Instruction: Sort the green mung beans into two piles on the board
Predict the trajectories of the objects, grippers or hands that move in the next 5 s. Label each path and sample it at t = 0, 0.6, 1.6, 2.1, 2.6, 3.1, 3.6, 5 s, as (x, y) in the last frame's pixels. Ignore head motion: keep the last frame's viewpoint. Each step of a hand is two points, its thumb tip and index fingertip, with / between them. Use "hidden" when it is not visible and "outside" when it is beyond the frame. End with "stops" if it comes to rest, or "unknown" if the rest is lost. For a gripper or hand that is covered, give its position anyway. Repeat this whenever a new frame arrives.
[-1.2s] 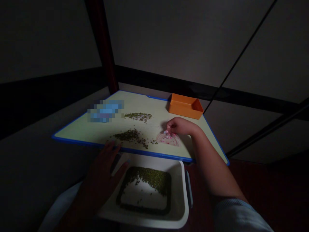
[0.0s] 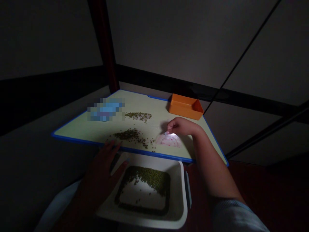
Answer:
pink translucent protractor: (168, 140) (168, 144) (166, 143) (166, 145) (165, 146) (165, 144) (162, 145) (159, 144)
right hand: (168, 135)/(171, 137) (165, 139)/(169, 140) (165, 136)/(168, 139) (164, 140)/(167, 142) (163, 140)/(166, 142) (164, 137)/(168, 140) (161, 138)/(164, 141) (159, 137)/(162, 141)

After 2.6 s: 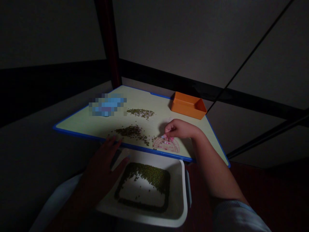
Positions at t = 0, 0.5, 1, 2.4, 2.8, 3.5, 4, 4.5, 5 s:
pink translucent protractor: (167, 144) (166, 142) (163, 143) (160, 142) (159, 144) (160, 143) (158, 144) (155, 144) (162, 135)
right hand: (165, 138)/(168, 140) (166, 135)/(170, 138) (162, 136)/(166, 139) (161, 135)/(163, 139) (157, 137)/(162, 140) (158, 135)/(161, 139) (156, 137)/(160, 140) (153, 136)/(159, 139) (162, 127)/(168, 132)

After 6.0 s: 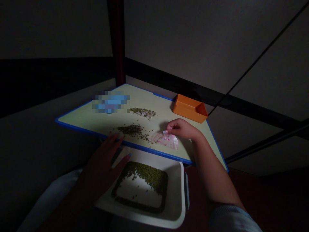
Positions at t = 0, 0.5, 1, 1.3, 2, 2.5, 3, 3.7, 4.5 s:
pink translucent protractor: (166, 140) (162, 145) (164, 142) (164, 136) (173, 138) (173, 142) (173, 144) (172, 142) (170, 141)
right hand: (164, 133)/(169, 137) (162, 139)/(165, 141) (163, 135)/(166, 139) (165, 129)/(170, 134) (173, 132)/(174, 135) (172, 136)/(174, 138) (171, 138)/(173, 141) (170, 136)/(173, 139) (170, 134)/(171, 137)

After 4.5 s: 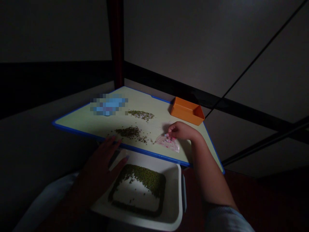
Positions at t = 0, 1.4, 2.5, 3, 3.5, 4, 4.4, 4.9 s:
pink translucent protractor: (168, 143) (165, 148) (165, 142) (165, 144) (162, 147) (162, 148) (163, 145) (161, 148)
right hand: (168, 136)/(169, 139) (164, 141)/(167, 143) (166, 135)/(168, 139) (165, 138)/(168, 140) (161, 141)/(165, 143) (161, 141)/(164, 143) (163, 138)/(166, 142) (160, 140)/(164, 143)

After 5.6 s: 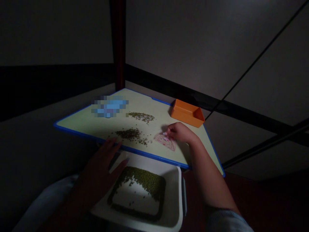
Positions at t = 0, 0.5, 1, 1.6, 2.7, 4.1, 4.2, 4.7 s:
pink translucent protractor: (165, 140) (165, 138) (166, 145) (164, 150) (163, 145) (158, 136) (157, 137) (162, 143)
right hand: (166, 134)/(170, 138) (166, 131)/(169, 135) (164, 138)/(168, 141) (163, 144)/(167, 145) (163, 139)/(166, 143) (158, 128)/(162, 134) (157, 129)/(162, 135) (161, 137)/(165, 140)

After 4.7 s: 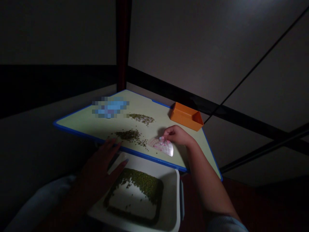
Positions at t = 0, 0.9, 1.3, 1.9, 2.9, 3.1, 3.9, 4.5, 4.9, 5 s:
pink translucent protractor: (161, 146) (159, 145) (164, 138) (166, 133) (151, 136) (150, 138) (162, 141) (168, 151) stops
right hand: (161, 139)/(164, 143) (159, 138)/(163, 142) (164, 132)/(168, 135) (170, 127)/(171, 130) (153, 130)/(155, 133) (152, 133)/(155, 136) (164, 134)/(167, 139) (168, 144)/(168, 147) stops

